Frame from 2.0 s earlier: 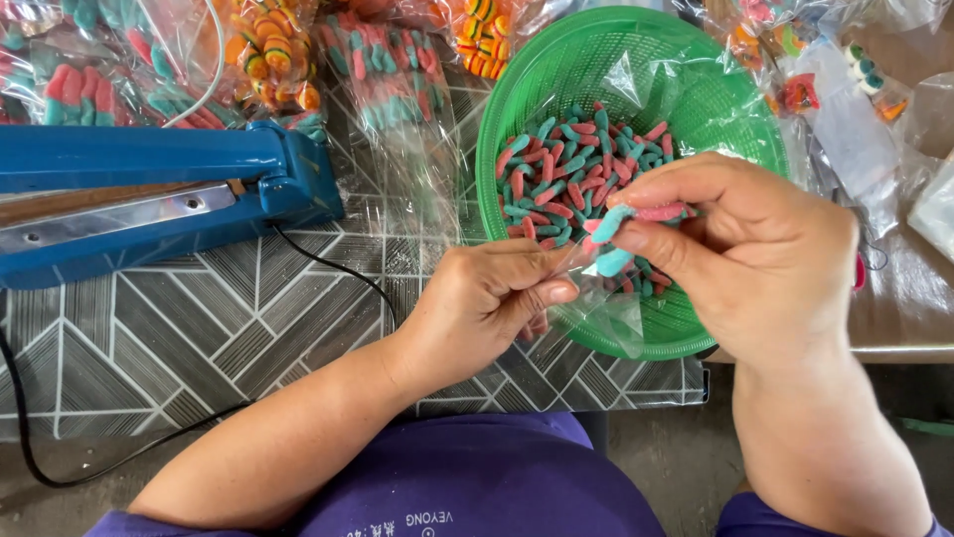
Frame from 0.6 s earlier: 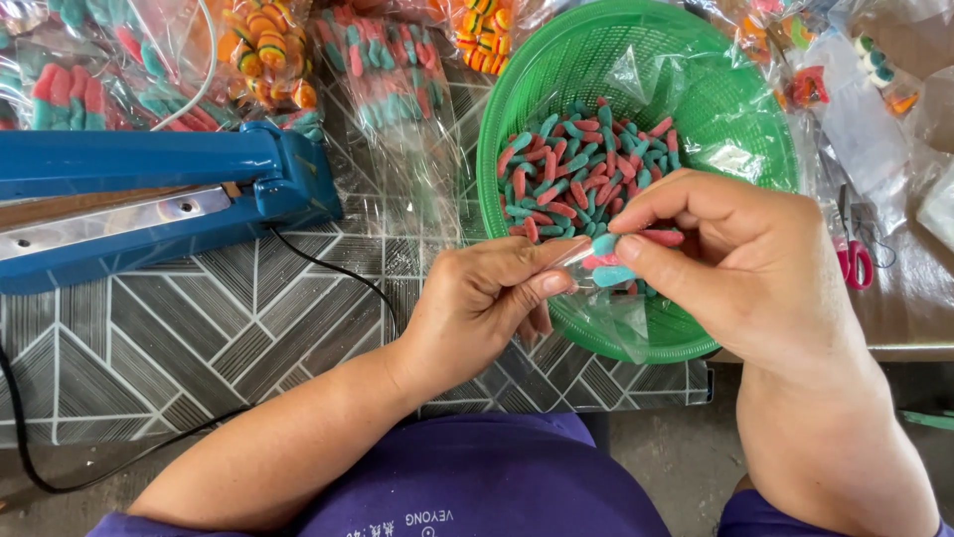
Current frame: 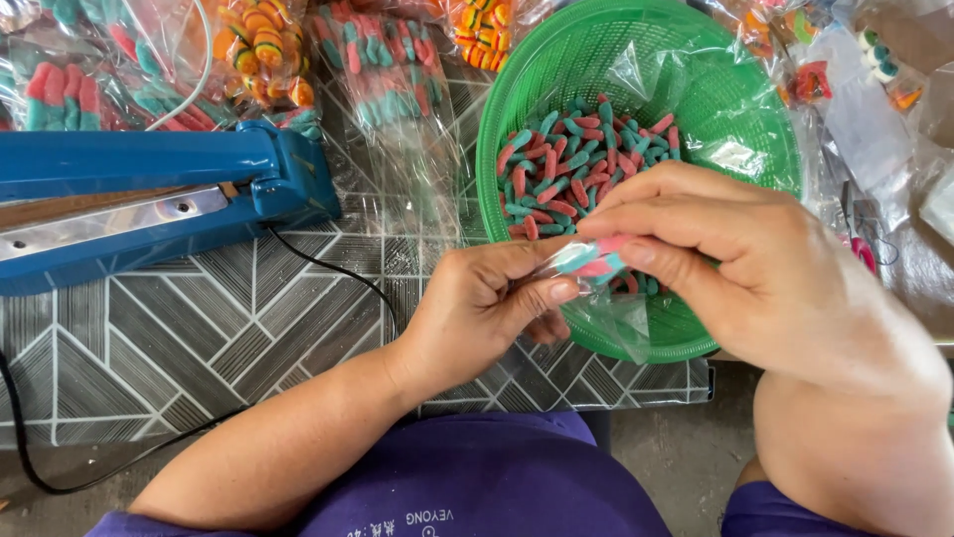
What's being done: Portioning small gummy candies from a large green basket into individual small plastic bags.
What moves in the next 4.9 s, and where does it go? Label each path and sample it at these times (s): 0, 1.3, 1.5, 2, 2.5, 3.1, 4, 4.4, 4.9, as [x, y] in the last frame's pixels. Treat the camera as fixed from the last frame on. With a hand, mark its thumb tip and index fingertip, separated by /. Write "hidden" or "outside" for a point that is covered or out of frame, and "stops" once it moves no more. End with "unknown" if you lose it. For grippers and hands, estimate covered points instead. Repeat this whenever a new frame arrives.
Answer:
small clear plastic bag: [563, 274] [559, 307] [566, 307] [564, 326] [523, 324] [556, 318] [436, 311] [419, 297] [400, 142]
bunch of pink and blue gummy worms: [593, 260] [567, 299] [574, 298] [566, 326] [523, 322] [522, 333] [415, 343] [421, 302] [378, 82]
left hand: [570, 293]/[588, 244] [583, 325]/[583, 288] [585, 328]/[582, 256] [554, 312]/[550, 185] [550, 333]/[546, 213] [528, 343]/[555, 310] [466, 331]/[476, 316] [442, 250]/[456, 254] [393, 186]/[411, 149]
right hand: [624, 244]/[580, 232] [593, 295]/[579, 264] [611, 288]/[577, 257] [563, 313]/[577, 297] [559, 322]/[554, 334] [604, 374]/[595, 390] [484, 281]/[505, 314] [810, 233]/[827, 169] [818, 323]/[859, 333]

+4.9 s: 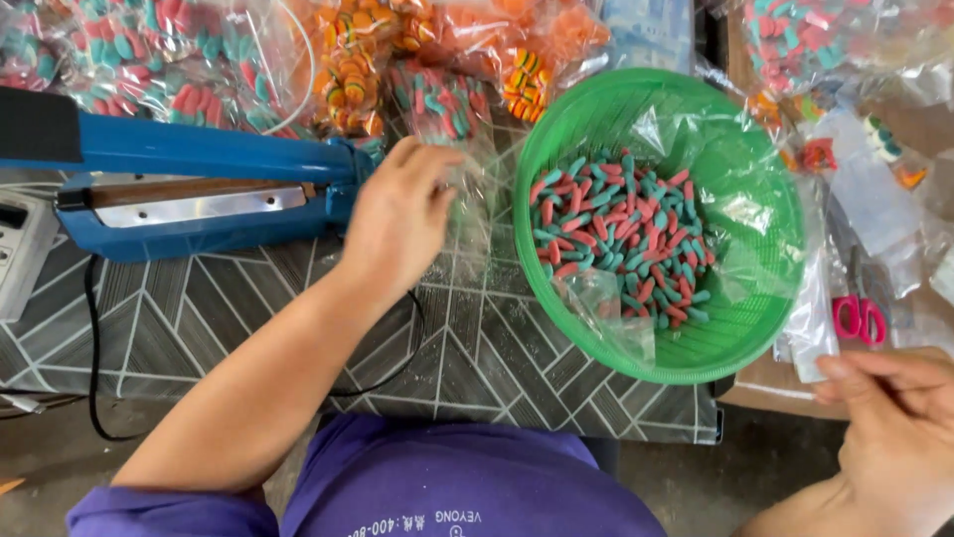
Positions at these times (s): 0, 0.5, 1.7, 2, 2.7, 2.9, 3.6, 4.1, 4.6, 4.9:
small clear plastic bag: hidden hidden [934, 270] [564, 235] [568, 355] [543, 315] [518, 261] [510, 260] [515, 267] [506, 274]
left hand: [444, 193]/[463, 162] [476, 239]/[463, 239] [517, 280]/[549, 286] [564, 258]/[593, 238] [565, 354]/[565, 362] [531, 292]/[547, 295] [517, 237]/[529, 243] [509, 237]/[520, 239] [508, 249]/[518, 247] [496, 256]/[507, 256]
right hand: [824, 347]/[862, 356] outside outside [509, 411]/[521, 397] [578, 350]/[582, 336] [684, 211]/[676, 200] [652, 222]/[651, 214] [650, 237]/[655, 219] [624, 215]/[613, 207] [598, 224]/[615, 222]

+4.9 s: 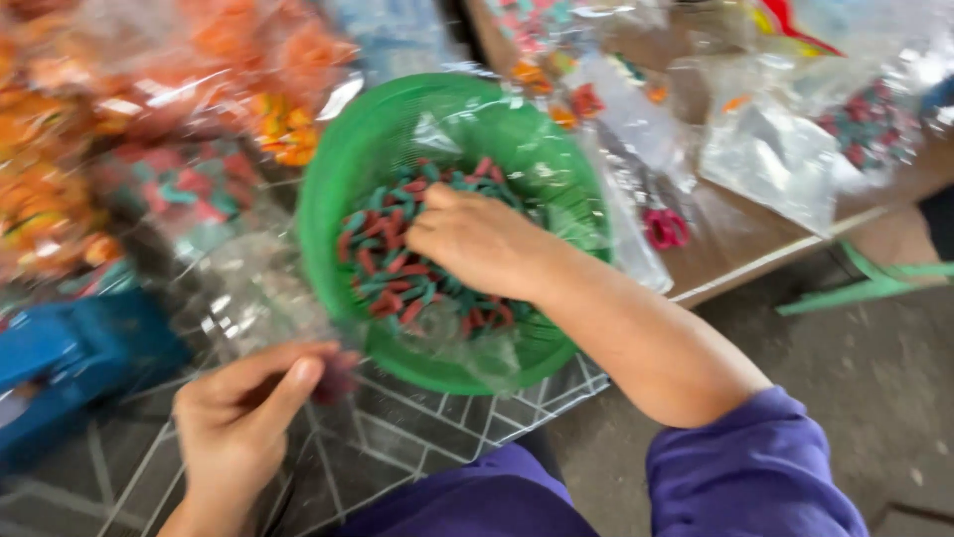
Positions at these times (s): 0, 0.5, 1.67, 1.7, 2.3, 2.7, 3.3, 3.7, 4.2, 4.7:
small clear plastic bag: [337, 373] [334, 368] [321, 364] [320, 365] [319, 361] [314, 363] [337, 381] [336, 378] [338, 381] [337, 403]
bunch of pink and blue gummy worms: hidden hidden hidden hidden hidden hidden [429, 235] [439, 238] [405, 265] [358, 323]
left hand: [316, 361]/[331, 351] [315, 358]/[324, 345] [314, 352]/[326, 343] [313, 352]/[326, 343] [307, 350]/[320, 344] [303, 348]/[317, 342] [317, 352]/[334, 352] [318, 355]/[335, 355] [314, 362]/[351, 370] [323, 369]/[359, 352]
right hand: [420, 260]/[436, 251] [468, 243]/[460, 236] [406, 257]/[403, 267] [407, 256]/[403, 266] [406, 254]/[404, 258] [391, 265]/[395, 267] [429, 246]/[420, 224] [434, 229]/[430, 223] [428, 259]/[407, 237] [384, 313]/[357, 286]

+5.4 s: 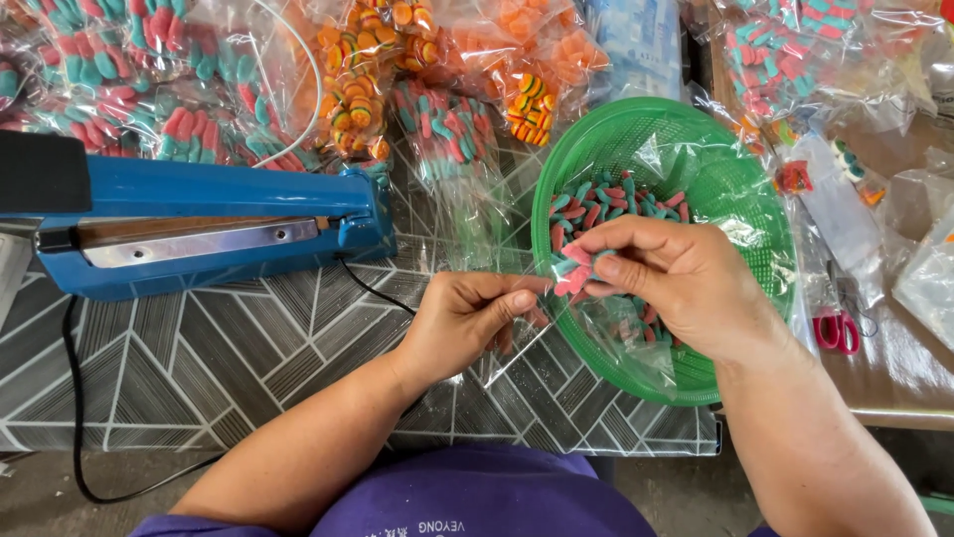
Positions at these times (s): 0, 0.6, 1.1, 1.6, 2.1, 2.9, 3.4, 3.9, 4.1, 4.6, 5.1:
small clear plastic bag: [519, 325] [523, 313] [522, 322] [534, 320] [531, 305] [570, 336] [581, 335] [582, 340] [574, 344] [560, 340] [570, 293]
bunch of pink and blue gummy worms: [577, 270] [578, 273] [580, 289] [552, 309] [538, 296] [572, 330] [581, 330] [582, 341] [573, 346] [557, 342] [543, 310]
left hand: [531, 298]/[549, 285] [535, 307]/[550, 291] [535, 305]/[552, 292] [545, 334]/[557, 311] [536, 308]/[546, 284] [584, 351]/[567, 271] [591, 351]/[574, 259] [577, 384]/[590, 316] [578, 381]/[579, 340] [561, 371]/[569, 323] [532, 331]/[540, 301]
right hand: [599, 268]/[580, 240] [581, 285]/[587, 255] [595, 298]/[576, 279] [562, 309]/[542, 291] [562, 283]/[542, 273] [596, 331]/[588, 321] [607, 338]/[593, 311] [611, 326]/[613, 326] [601, 333]/[612, 338] [595, 335]/[592, 341] [664, 269]/[646, 292]

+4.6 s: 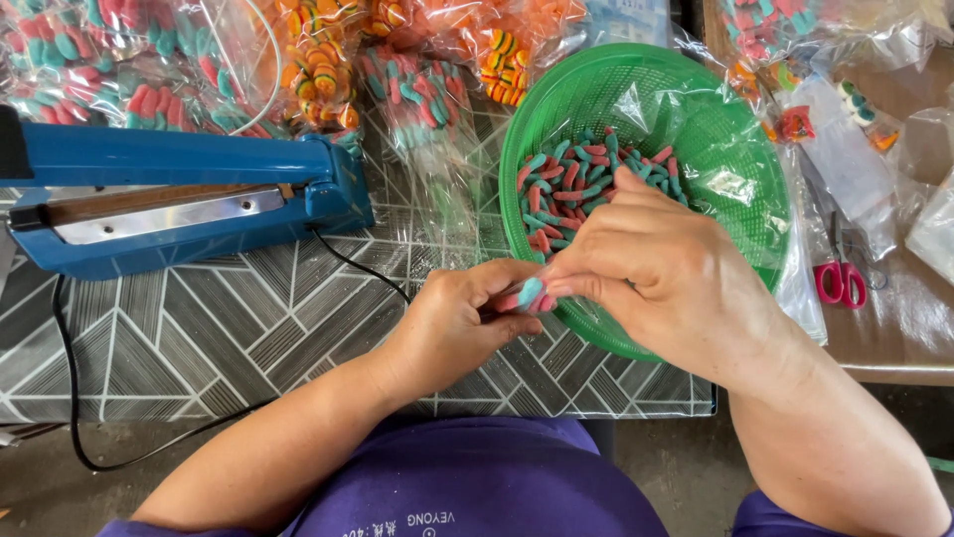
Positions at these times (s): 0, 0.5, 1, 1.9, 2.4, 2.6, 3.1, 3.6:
small clear plastic bag: [529, 295] [532, 243] [480, 246] [452, 173] hidden hidden hidden hidden
bunch of pink and blue gummy worms: [526, 297] [504, 262] [461, 265] hidden hidden hidden hidden hidden
small clear plastic bag: hidden hidden hidden hidden hidden hidden [826, 272] [569, 276]
left hand: [539, 330]/[545, 281] [509, 292]/[515, 261] [492, 308]/[489, 245] [488, 144]/[497, 158] [486, 217]/[500, 162] [494, 229]/[504, 182] [495, 279]/[509, 228] [561, 277]/[575, 226]
right hand: [554, 282]/[551, 290] [602, 199]/[583, 224] [498, 181]/[520, 211] [778, 199]/[819, 175] [860, 344]/[855, 330] [780, 312]/[791, 285] [841, 289]/[855, 284] [574, 348]/[581, 352]

